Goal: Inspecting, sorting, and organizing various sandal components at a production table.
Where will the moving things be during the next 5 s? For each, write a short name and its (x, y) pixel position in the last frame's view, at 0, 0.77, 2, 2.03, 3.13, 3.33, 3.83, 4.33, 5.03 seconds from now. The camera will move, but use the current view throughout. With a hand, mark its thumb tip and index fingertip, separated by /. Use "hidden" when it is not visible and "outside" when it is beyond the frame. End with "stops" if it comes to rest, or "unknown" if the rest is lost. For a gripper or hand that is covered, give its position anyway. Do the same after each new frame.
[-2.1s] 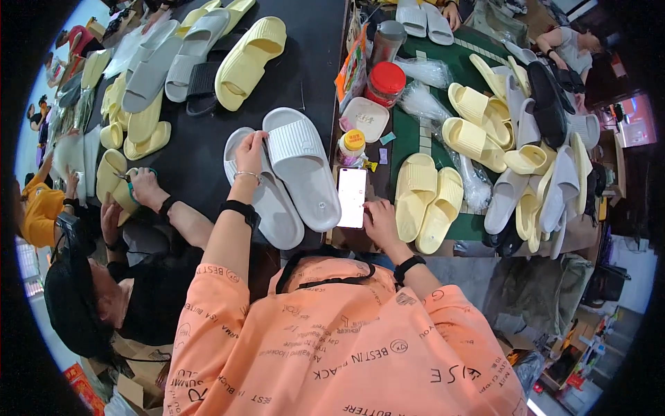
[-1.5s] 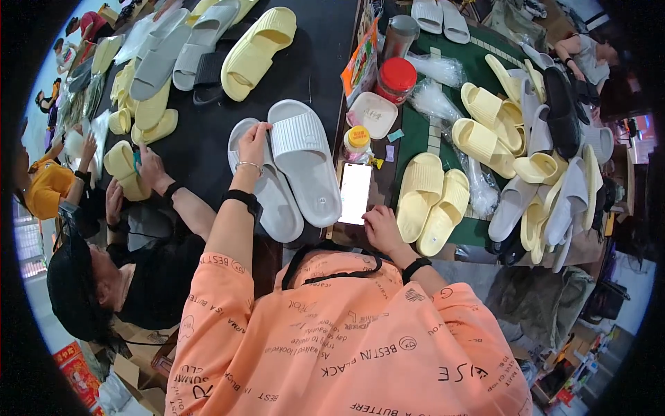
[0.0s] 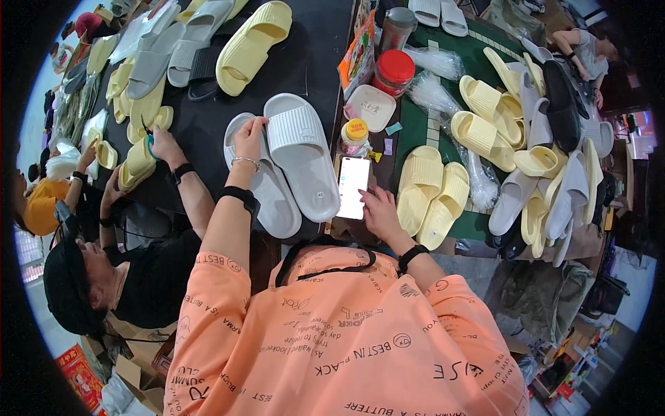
right hand: (369, 207)/(365, 195) (360, 213)/(356, 203) (371, 233)/(370, 226) (371, 233)/(370, 226) (359, 222)/(354, 213) (350, 220)/(347, 210) (364, 210)/(360, 202) (364, 195)/(360, 184) (363, 205)/(361, 195)

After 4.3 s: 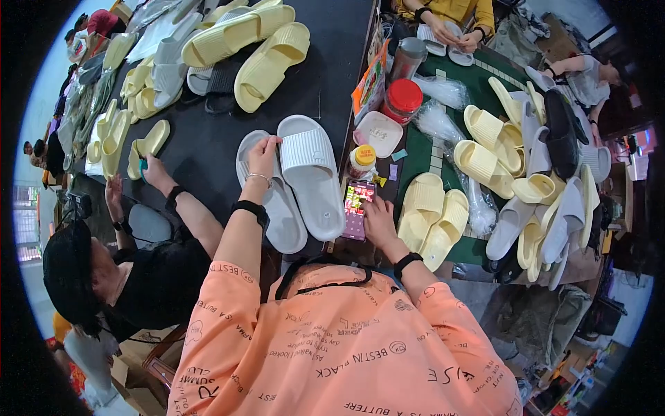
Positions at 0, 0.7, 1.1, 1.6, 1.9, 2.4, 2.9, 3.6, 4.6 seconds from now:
left hand: (275, 138)/(280, 142) (275, 139)/(281, 143) (275, 137)/(281, 141) (275, 136)/(281, 139) (278, 139)/(283, 141) (277, 138)/(286, 141) (276, 137)/(284, 140) (279, 129)/(282, 132) (282, 125)/(286, 127)
right hand: (367, 217)/(364, 207) (366, 227)/(365, 217) (369, 253)/(369, 247) (370, 245)/(368, 239) (362, 227)/(361, 223) (273, 249)/(256, 236) (275, 246)/(269, 240) (312, 207)/(309, 211) (308, 181)/(307, 178)

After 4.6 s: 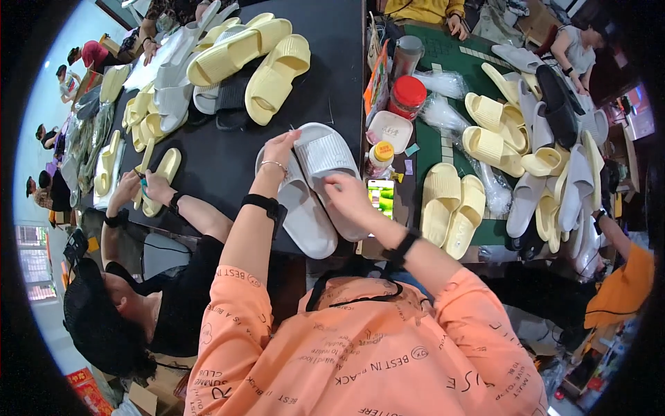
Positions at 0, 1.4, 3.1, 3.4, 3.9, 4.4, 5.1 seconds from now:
left hand: (298, 132)/(301, 134) (298, 143)/(300, 141) stops
right hand: (331, 183)/(330, 181) (393, 244)/(390, 236) (382, 238)/(381, 228) (385, 244)/(382, 236) (395, 234)/(395, 226) (394, 235)/(394, 229) (384, 240)/(382, 232)

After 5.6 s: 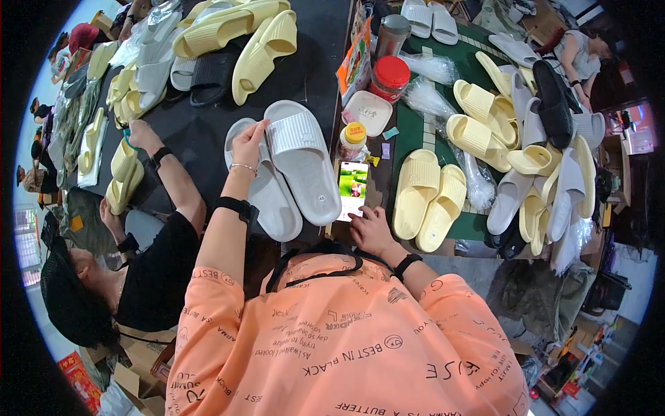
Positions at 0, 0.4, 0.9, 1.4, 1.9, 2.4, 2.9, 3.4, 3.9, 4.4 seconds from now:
right hand: (354, 229)/(353, 220) (357, 228)/(356, 218) (345, 222)/(342, 210) (345, 224)/(343, 212) (349, 223)/(349, 213) (363, 216)/(363, 206) (345, 189)/(346, 175) (369, 210)/(367, 200) (358, 208)/(359, 204) (349, 208)/(371, 195)

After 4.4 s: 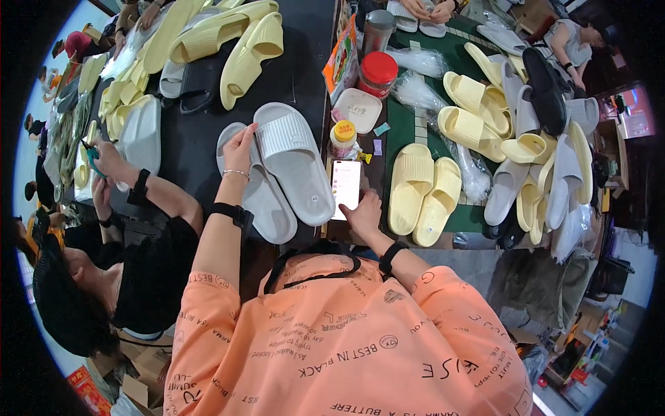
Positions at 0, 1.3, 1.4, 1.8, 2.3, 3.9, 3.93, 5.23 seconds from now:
pair of light gray slide sandals: (276, 172) (278, 172) (275, 172) (277, 173) (275, 172) (286, 168) (279, 171) (290, 165)
left hand: (251, 128)/(255, 127) (252, 129)/(256, 127) (250, 129)/(255, 127) (252, 130)/(256, 127) (253, 129)/(256, 128) (254, 121)/(261, 117) (250, 123)/(258, 119) (267, 120)/(270, 119)
right hand: (344, 207)/(365, 192) (340, 195)/(363, 191) (339, 195)/(361, 192) (343, 196)/(361, 191) (339, 194)/(366, 188) (267, 122)/(270, 124) (262, 124)/(266, 126) (274, 120)/(277, 120)

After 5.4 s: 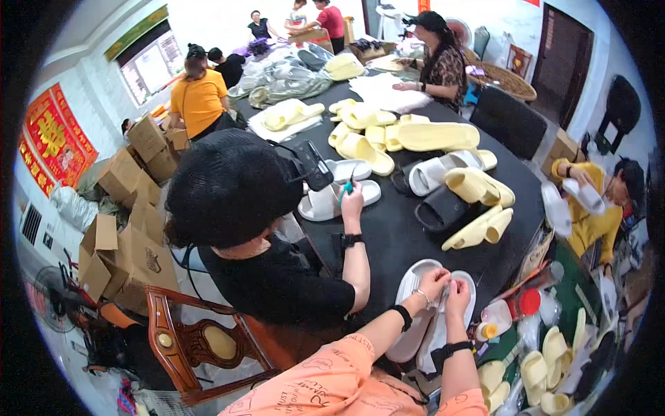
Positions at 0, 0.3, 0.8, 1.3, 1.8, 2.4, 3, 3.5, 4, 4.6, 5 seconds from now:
pair of light gray slide sandals: (430, 317) (431, 312) (429, 312) (428, 310) (428, 312) (447, 310) hidden hidden hidden hidden hidden
left hand: (451, 276)/(451, 276) (452, 274)/(451, 274) (453, 274)/(452, 274) (455, 274)/(453, 276) (452, 273)/(452, 274) (444, 266)/(449, 254) (476, 364)/(482, 358) (472, 381)/(476, 376) (467, 373)/(469, 370) (434, 261)/(439, 267) (452, 237)/(445, 222)
right hand: (453, 282)/(453, 283) (454, 279)/(453, 283) (456, 279)/(454, 281) (457, 279)/(455, 280) (457, 286)/(462, 281) (412, 315)/(425, 301) (600, 364)/(605, 359) (560, 376)/(564, 372) unknown

